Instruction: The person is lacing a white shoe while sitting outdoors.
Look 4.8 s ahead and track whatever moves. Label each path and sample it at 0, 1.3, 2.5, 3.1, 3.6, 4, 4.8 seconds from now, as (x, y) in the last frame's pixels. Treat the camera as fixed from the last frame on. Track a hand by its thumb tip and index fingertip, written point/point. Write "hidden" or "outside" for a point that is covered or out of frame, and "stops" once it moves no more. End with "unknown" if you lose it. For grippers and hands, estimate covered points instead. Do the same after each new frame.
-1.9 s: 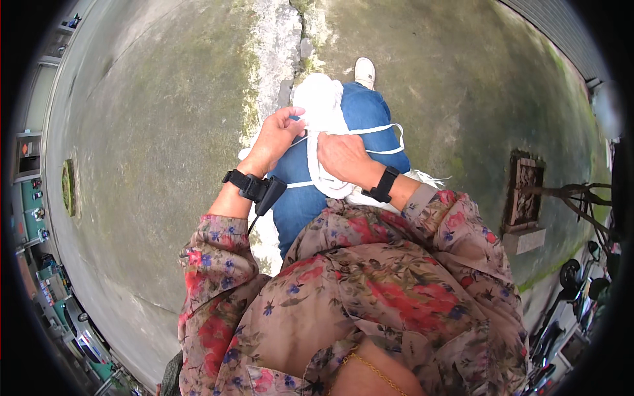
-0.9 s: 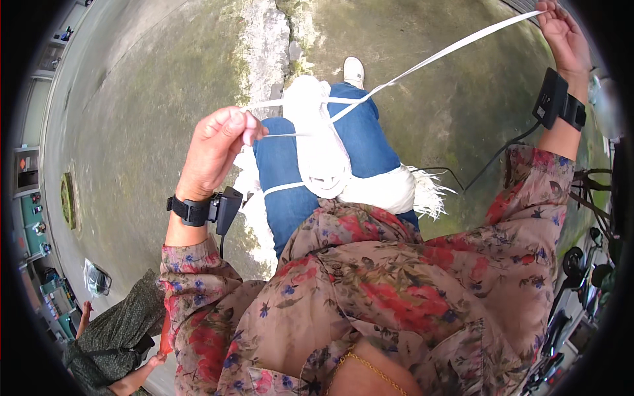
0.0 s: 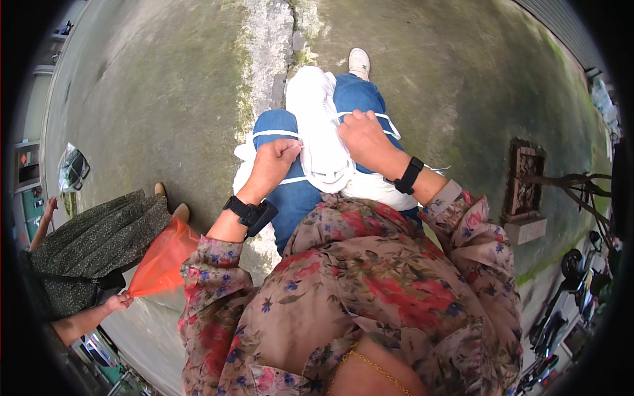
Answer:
white shoelace: (344, 115) (352, 117) (416, 119) (359, 125) (361, 114) (405, 126) (410, 117)
left hand: (296, 147)/(299, 147) (307, 152)/(302, 146) (336, 115)/(332, 111) (289, 128)/(293, 119) (288, 131)/(293, 124) (314, 130)/(318, 128) (325, 135)/(323, 134)

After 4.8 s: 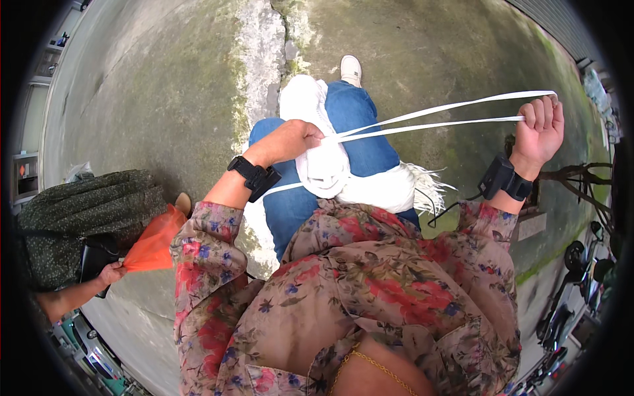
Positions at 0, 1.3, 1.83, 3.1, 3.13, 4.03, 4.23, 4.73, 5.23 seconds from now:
white shoelace: (401, 119) (258, 126) (321, 144) (326, 149) (325, 149) (341, 145) (352, 140) (285, 84) (378, 138)
white sneaker: (315, 137) (312, 135) (312, 135) (311, 132) (310, 132) (308, 124) (313, 143) (313, 137) (308, 135)
left hand: (319, 142)/(317, 141) (133, 77)/(147, 71) (291, 141)/(297, 139) (316, 153)/(312, 153) (317, 153)/(312, 152) (331, 150)/(330, 139) (341, 125)/(336, 126) (225, 25)/(232, 19) (311, 185)/(326, 157)
right hand: (559, 103)/(557, 108) (347, 146)/(350, 136) (342, 148)/(338, 148) (332, 145)/(331, 142) (332, 145)/(331, 141) (346, 122)/(343, 120) (370, 89)/(364, 87) (336, 147)/(337, 146) (328, 146)/(325, 138)

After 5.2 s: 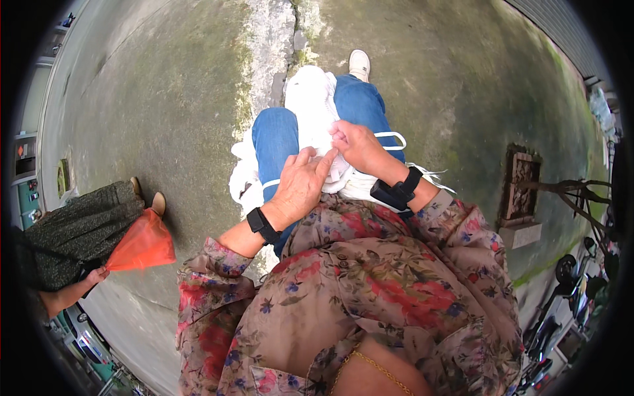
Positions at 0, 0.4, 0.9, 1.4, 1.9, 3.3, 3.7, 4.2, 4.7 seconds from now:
white shoelace: (386, 135) (385, 134) (385, 134) (350, 130) (342, 138) (343, 142) (344, 141) (349, 132) (354, 132)
left hand: (315, 178)/(333, 151) (316, 146)/(319, 120) (315, 148)/(323, 118) (170, 182)/(169, 168) (299, 138)/(296, 136) (296, 123)/(295, 123) (308, 140)/(314, 125) (309, 135)/(307, 131) (301, 139)/(295, 137)
right hand: (336, 139)/(333, 131) (337, 138)/(334, 125) (336, 141)/(331, 119) (419, 96)/(416, 77) (355, 130)/(352, 123) (357, 142)/(365, 144) (361, 141)/(368, 144) (381, 132)/(380, 130) (417, 133)/(416, 123)

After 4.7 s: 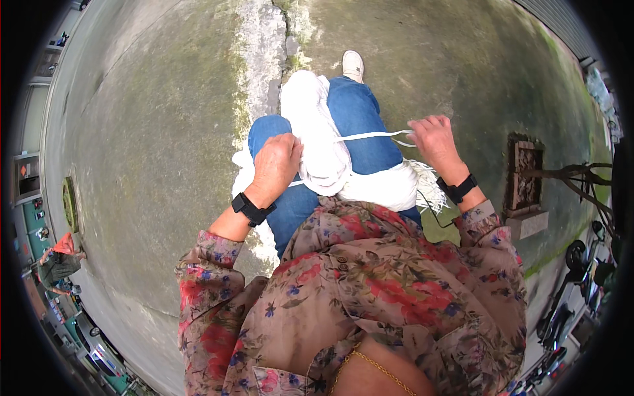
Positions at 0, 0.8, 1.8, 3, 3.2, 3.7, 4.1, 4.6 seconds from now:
white shoelace: (352, 137) (341, 142) (346, 140) (346, 136) (345, 136) (346, 135) (348, 131) (369, 120)
left hand: (299, 148)/(292, 145) (229, 120)/(242, 130) (188, 100)/(194, 98) (297, 159)/(296, 160) (294, 162)/(293, 161) (308, 166)/(300, 158) (301, 163)/(297, 153) (291, 162)/(293, 159)
right hand: (417, 133)/(415, 123) (404, 89)/(391, 81) (385, 162)/(373, 157) (358, 147)/(357, 147) (356, 144)/(355, 146) (349, 155)/(351, 149) (355, 152)/(350, 144) (352, 151)/(350, 152)

